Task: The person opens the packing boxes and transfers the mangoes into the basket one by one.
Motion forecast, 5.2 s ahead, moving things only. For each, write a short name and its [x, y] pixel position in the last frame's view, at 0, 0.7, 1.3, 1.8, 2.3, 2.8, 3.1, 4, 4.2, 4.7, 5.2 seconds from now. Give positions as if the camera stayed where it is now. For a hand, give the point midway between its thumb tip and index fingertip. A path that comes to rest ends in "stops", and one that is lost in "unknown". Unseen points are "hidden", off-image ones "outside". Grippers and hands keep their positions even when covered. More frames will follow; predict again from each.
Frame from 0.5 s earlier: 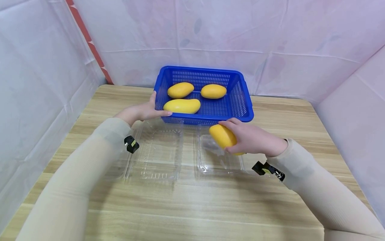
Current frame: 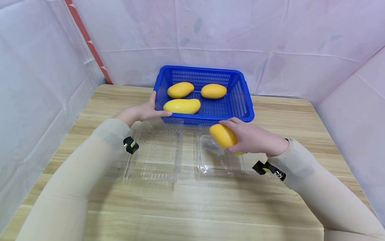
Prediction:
yellow-orange mango: [226, 139] [226, 137] [227, 137] [229, 136] [229, 133] [228, 130] [229, 130] [230, 125] [231, 124] [231, 122] [231, 119]
right hand: [229, 136] [229, 135] [231, 134] [232, 133] [232, 130] [231, 127] [232, 126] [233, 121] [233, 120] [233, 118] [233, 116]

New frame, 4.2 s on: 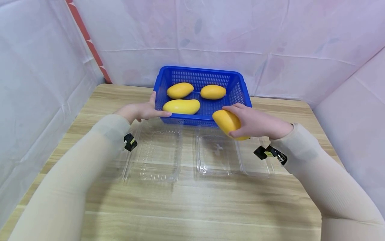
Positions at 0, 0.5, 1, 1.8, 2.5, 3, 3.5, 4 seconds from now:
yellow-orange mango: [230, 125] [231, 123] [231, 119] [230, 115] [227, 112] [228, 110] [229, 108] [228, 107]
right hand: [233, 121] [233, 119] [233, 116] [232, 111] [228, 108] [229, 106] [229, 103] [229, 101]

